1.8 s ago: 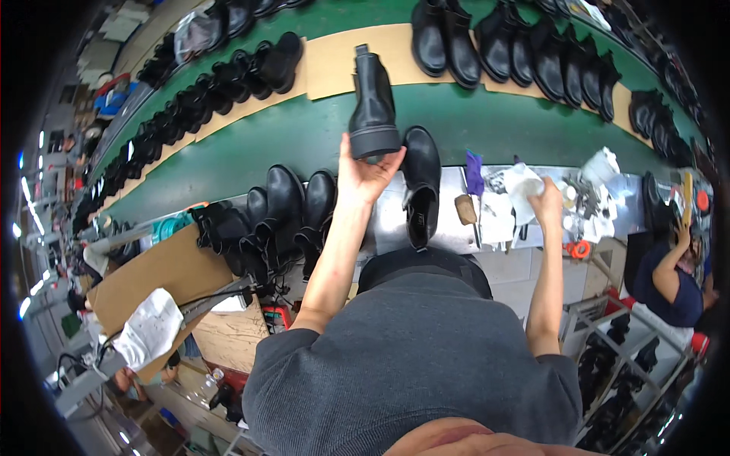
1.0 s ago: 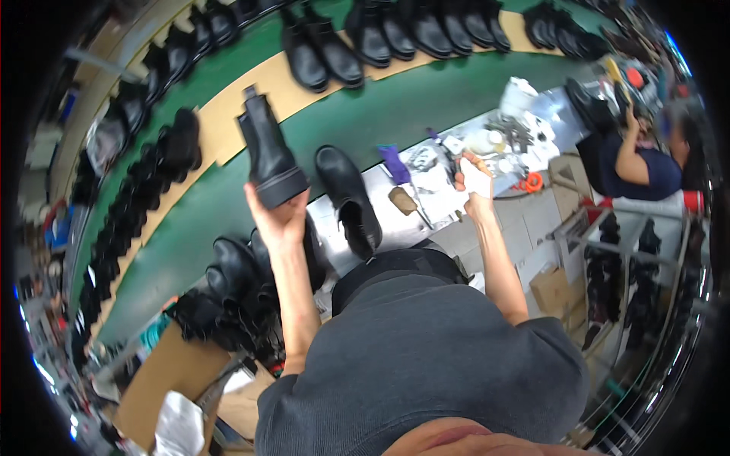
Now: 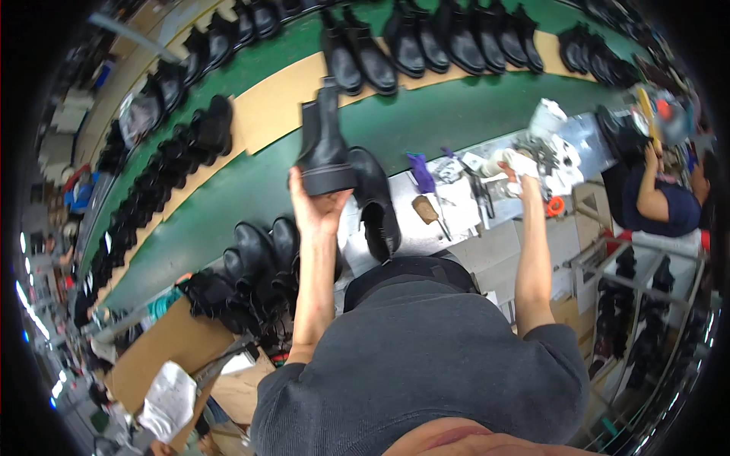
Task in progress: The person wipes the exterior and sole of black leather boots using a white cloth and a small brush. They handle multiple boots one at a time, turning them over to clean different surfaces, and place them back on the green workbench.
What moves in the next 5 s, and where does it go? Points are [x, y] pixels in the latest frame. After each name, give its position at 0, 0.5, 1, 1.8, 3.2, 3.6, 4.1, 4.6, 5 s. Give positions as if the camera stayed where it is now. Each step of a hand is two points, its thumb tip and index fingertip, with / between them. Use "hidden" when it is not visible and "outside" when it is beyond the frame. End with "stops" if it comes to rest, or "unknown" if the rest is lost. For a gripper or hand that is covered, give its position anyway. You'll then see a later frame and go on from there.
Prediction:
black leather ankle boot: [324, 146] [332, 143] [323, 134] [316, 137] [287, 170] [290, 220] [311, 218] [324, 194] [328, 187]
white wiping cloth: [520, 168] [403, 175] [407, 169] [386, 157] [405, 247] [428, 223] [448, 185] [473, 181] [473, 181]
white wiping cloth: [459, 207] [459, 207] [459, 207] [459, 207] [459, 207] [459, 207] [459, 207] [444, 176] [460, 215]
left hand: [289, 170]/[316, 162] [307, 169]/[281, 171] [290, 163]/[269, 172] [285, 168]/[316, 148] [287, 193]/[315, 178] [276, 248]/[312, 226] [273, 244]/[301, 234] [310, 224]/[287, 210] [310, 211]/[285, 198]
right hand: [507, 155]/[505, 152] [368, 170]/[367, 153] [375, 162]/[367, 145] [357, 149]/[357, 144] [394, 245]/[383, 235] [434, 215]/[431, 205] [442, 200]/[441, 184] [454, 187]/[467, 186] [489, 225]/[483, 221]

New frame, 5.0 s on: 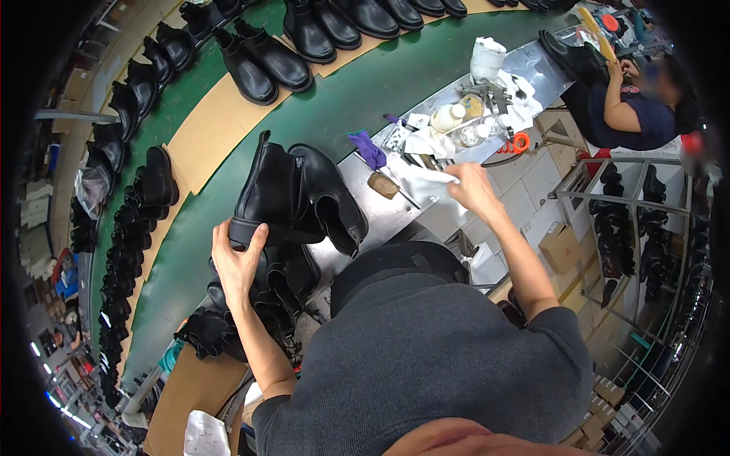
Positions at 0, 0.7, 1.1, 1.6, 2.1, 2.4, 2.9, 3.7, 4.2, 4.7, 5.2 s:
black leather ankle boot: [274, 196] [278, 193] [258, 214] [261, 230] [283, 230] [286, 231] [287, 233] [286, 232] [286, 230] [285, 238] [287, 239]
white wiping cloth: [420, 181] [486, 153] [457, 200] [386, 205] [230, 225] [233, 226] [242, 231] [233, 224] [224, 223] [237, 249] [235, 241]
left hand: [263, 226]/[237, 221] [280, 225]/[228, 203] [269, 237]/[213, 229] [258, 251]/[226, 242] [265, 231]/[233, 223] [266, 230]/[236, 219] [269, 232]/[238, 218] stops
right hand: [455, 182]/[448, 180] [481, 129]/[477, 120] [465, 173]/[467, 156] [332, 201]/[284, 147] [243, 197]/[235, 190] [251, 197]/[230, 191] [253, 202]/[233, 193] [250, 193]/[244, 189] [254, 196]/[244, 189] [256, 199]/[236, 193] [255, 195]/[241, 197]

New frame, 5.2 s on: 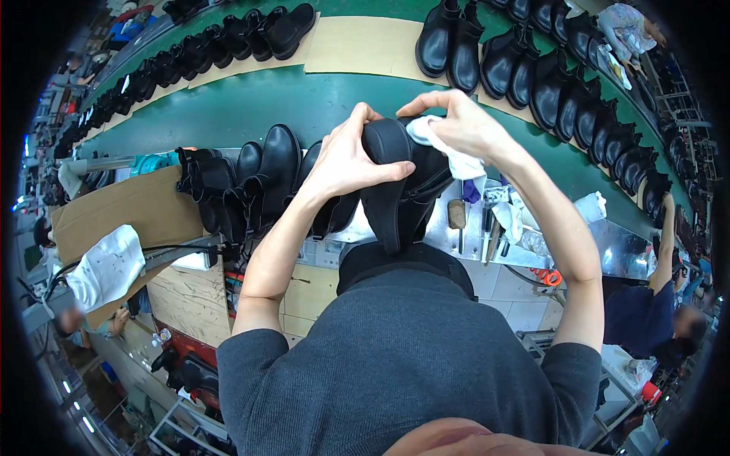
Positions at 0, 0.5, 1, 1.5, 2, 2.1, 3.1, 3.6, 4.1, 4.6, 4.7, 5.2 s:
black leather ankle boot: [404, 180] [405, 183] [408, 188] [412, 189] [410, 188] [413, 188] [413, 187] [417, 186] [417, 185] [413, 185] [411, 186] [411, 191]
white wiping cloth: [449, 148] [444, 163] [450, 175] [455, 176] [451, 167] [456, 175] [456, 163] [461, 156] [461, 145] [453, 163] [451, 176] [449, 164]
left hand: [407, 170]/[377, 125] [411, 180]/[376, 132] [415, 184]/[377, 134] [418, 187]/[378, 124] [418, 183]/[380, 115] [419, 183]/[381, 114] [415, 178]/[383, 106] [420, 179]/[389, 106] [420, 179]/[388, 105] [417, 175]/[381, 105] [415, 176]/[379, 106] [416, 184]/[384, 108]
right hand: [424, 129]/[403, 115] [428, 141]/[407, 120] [434, 147]/[411, 125] [433, 143]/[411, 122] [432, 142]/[412, 122] [435, 143]/[414, 124] [433, 145]/[421, 122] [433, 136]/[420, 125] [434, 135]/[422, 124] [435, 138]/[417, 121] stops

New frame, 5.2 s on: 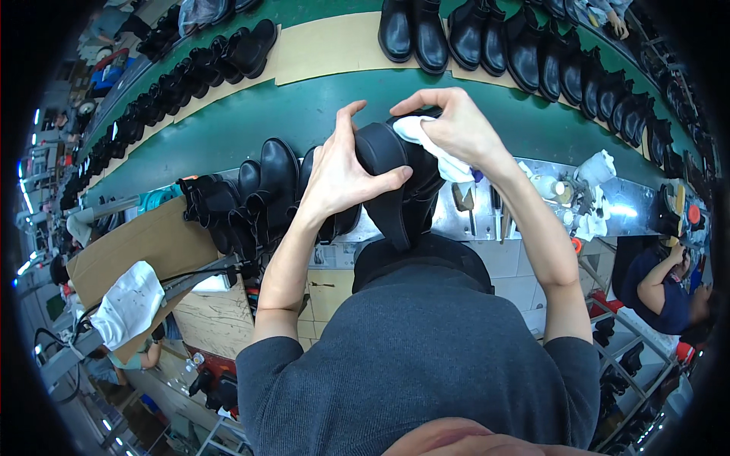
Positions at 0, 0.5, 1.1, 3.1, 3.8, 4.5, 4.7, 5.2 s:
black leather ankle boot: [401, 182] [402, 177] [396, 176] [360, 144] [361, 129] [376, 136] stops
white wiping cloth: [436, 148] [436, 172] [425, 170] [400, 123] [407, 115] [405, 122] [397, 120] [391, 121]
left hand: [404, 175]/[359, 105] [400, 172]/[357, 105] [394, 166]/[354, 104] [372, 138]/[341, 100] [380, 125]/[369, 97] [352, 62]/[369, 73] [335, 48]/[353, 56] outside/[269, 7]
right hand: [416, 129]/[398, 111] [418, 146]/[394, 115] [417, 146]/[390, 109] [386, 113]/[367, 101] [394, 107]/[381, 94] [391, 106]/[401, 104] [387, 108]/[399, 109] [382, 114]/[394, 114]

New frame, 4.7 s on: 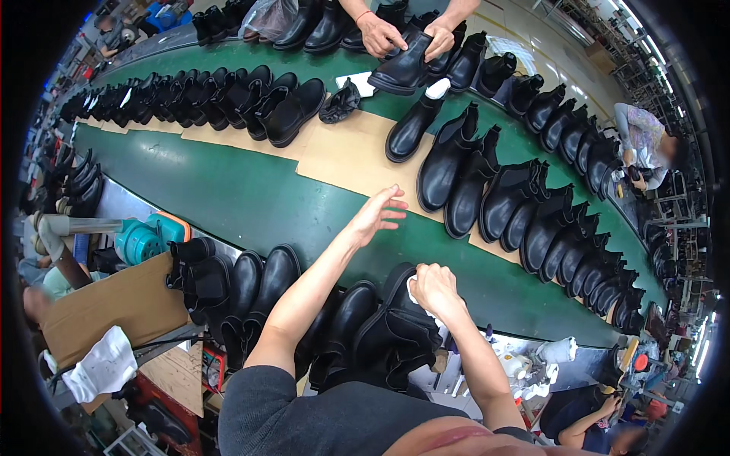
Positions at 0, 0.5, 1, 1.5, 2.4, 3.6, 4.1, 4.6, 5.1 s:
black leather ankle boot: [397, 321] [399, 313] [404, 311] stops
white wiping cloth: [417, 293] [409, 284] [415, 270] [451, 265] hidden hidden hidden hidden hidden
left hand: [393, 187]/[403, 194] [369, 59]/[342, 74] [370, 98]/[363, 103] [408, 184]/[380, 148] [407, 183]/[382, 146] [389, 219]/[373, 167] [387, 213]/[370, 164] unknown
right hand: [414, 279]/[423, 279] [404, 275]/[414, 275] [411, 263]/[414, 263] [456, 249]/[455, 230] [463, 280]/[474, 262] [431, 261]/[451, 258] [427, 259]/[448, 257] [422, 256]/[441, 253] [422, 257]/[441, 253]

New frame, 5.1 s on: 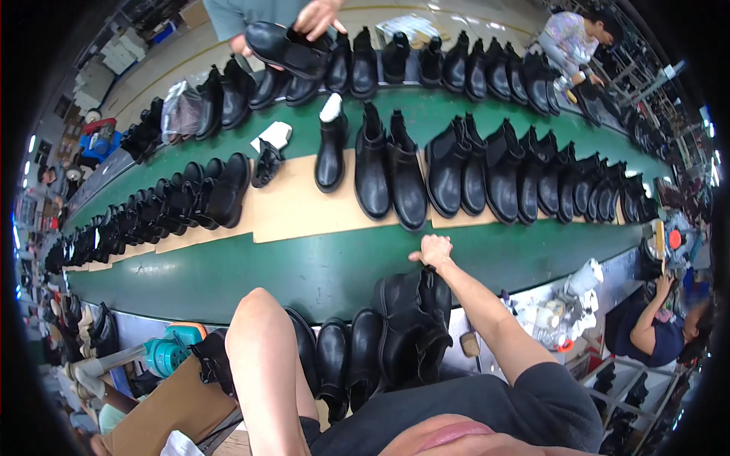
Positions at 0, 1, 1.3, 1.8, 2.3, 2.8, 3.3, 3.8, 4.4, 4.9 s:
black leather ankle boot: [287, 50] [287, 50] [287, 50] [287, 50] [299, 144] [330, 197] [332, 215] [377, 229] [387, 288] [356, 244]
right hand: [410, 259]/[427, 247] [409, 258]/[431, 248] [410, 257]/[432, 247] [415, 261]/[430, 248] [322, 205]/[327, 186] [366, 214]/[362, 211] [363, 231]/[362, 216] [405, 232]/[404, 218] [413, 306]/[373, 265] [391, 253]/[384, 196]

